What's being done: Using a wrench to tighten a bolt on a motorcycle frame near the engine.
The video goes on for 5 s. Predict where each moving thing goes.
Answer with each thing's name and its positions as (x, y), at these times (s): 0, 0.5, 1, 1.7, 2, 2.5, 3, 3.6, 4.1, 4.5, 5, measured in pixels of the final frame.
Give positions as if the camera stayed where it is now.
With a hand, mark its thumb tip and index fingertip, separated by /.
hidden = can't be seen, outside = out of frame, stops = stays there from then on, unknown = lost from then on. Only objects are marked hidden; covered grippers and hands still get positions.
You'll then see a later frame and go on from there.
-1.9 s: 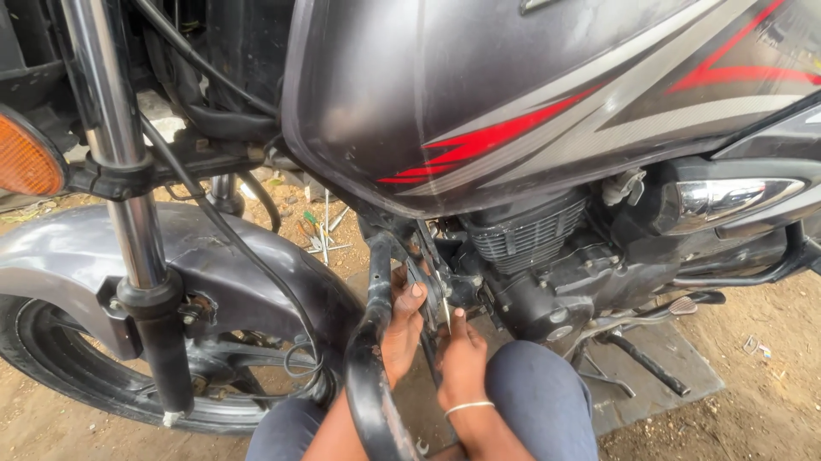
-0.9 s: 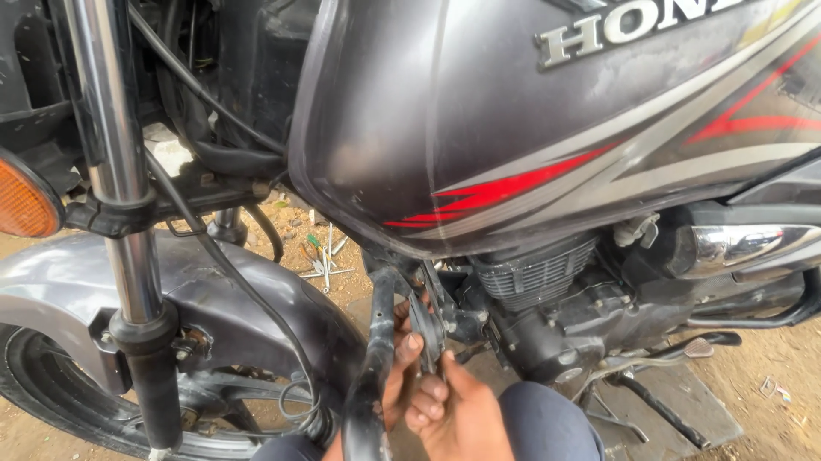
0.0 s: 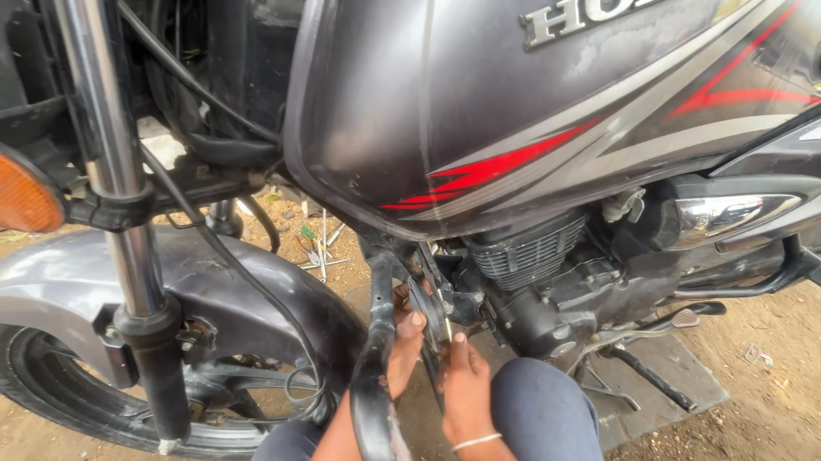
silver combination wrench: (448, 328) (438, 356) (428, 347) (435, 335) (434, 333) (442, 341) (440, 339) (438, 342) (437, 353) (441, 355) (446, 348)
left hand: (420, 317)/(419, 282) (416, 329)/(414, 291) (413, 319)/(414, 290) (439, 337)/(402, 283) (436, 336)/(418, 298) (436, 358)/(417, 294) (426, 329)/(426, 287) (398, 286)/(442, 274) (393, 296)/(431, 292) (397, 308)/(432, 313) (397, 292)/(427, 280)
right hand: (461, 336)/(440, 353) (438, 348)/(424, 367) (442, 342)/(429, 364) (428, 366)/(421, 362) (420, 364)/(421, 334) (433, 356)/(420, 351) (425, 357)/(417, 344) (427, 365)/(422, 330) (433, 374)/(434, 344) (437, 378)/(437, 348) (442, 373)/(440, 357)

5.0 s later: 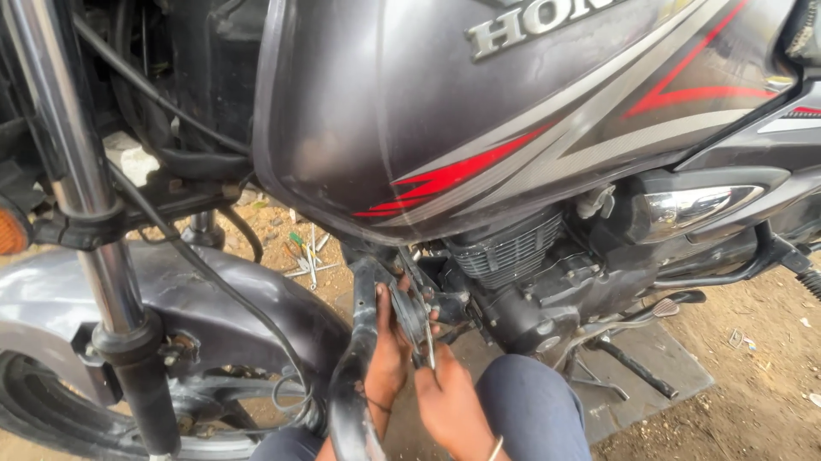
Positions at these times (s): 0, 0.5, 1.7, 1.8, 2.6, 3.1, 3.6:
silver combination wrench: (430, 344) (440, 326) (431, 322) (431, 329) (427, 319) (412, 341) (414, 337)
right hand: (426, 368)/(424, 354) (444, 361)/(450, 350) (437, 335)/(423, 345) (434, 334)/(423, 344) (435, 329)/(421, 340) (423, 339)/(411, 341) (418, 343)/(411, 325)

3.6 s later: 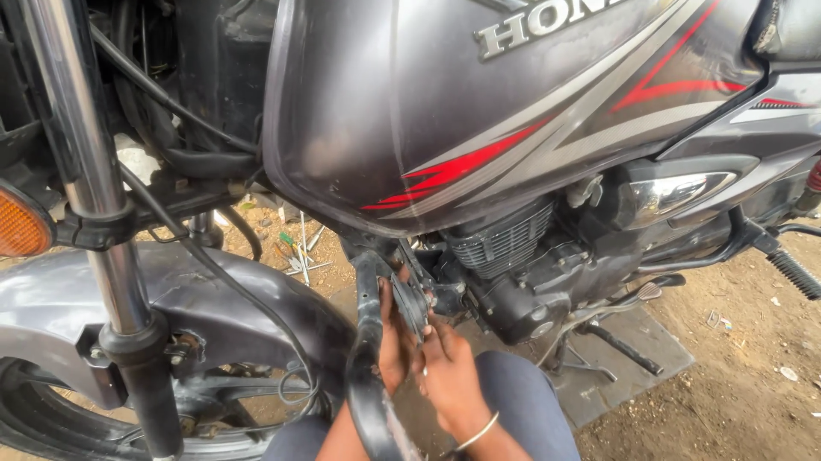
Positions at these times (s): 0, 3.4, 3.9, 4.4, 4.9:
silver combination wrench: (423, 328) hidden hidden (415, 364) (454, 353)
right hand: (428, 333)/(419, 317) (422, 245)/(434, 233) (421, 244)/(435, 235) (443, 362)/(448, 343) (461, 371)/(454, 362)

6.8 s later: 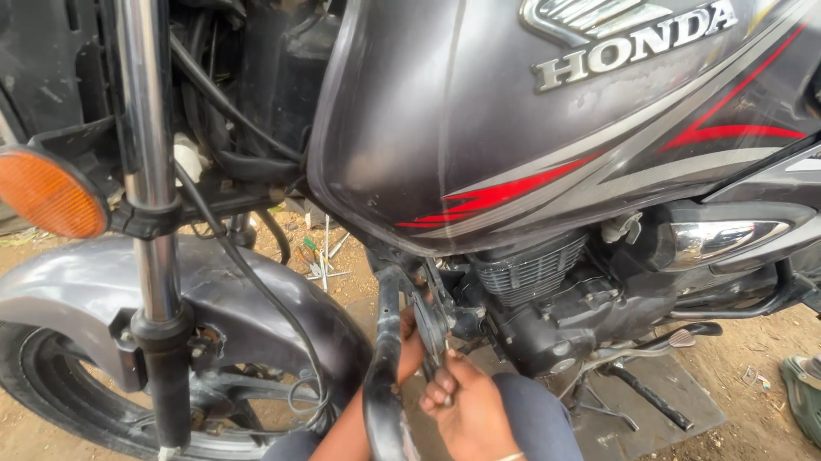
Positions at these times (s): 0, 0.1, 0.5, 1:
silver combination wrench: (443, 359) (448, 336) stops
left hand: (438, 318)/(440, 306) (434, 314)/(439, 309) (427, 309)/(435, 302) (434, 311)/(426, 287)

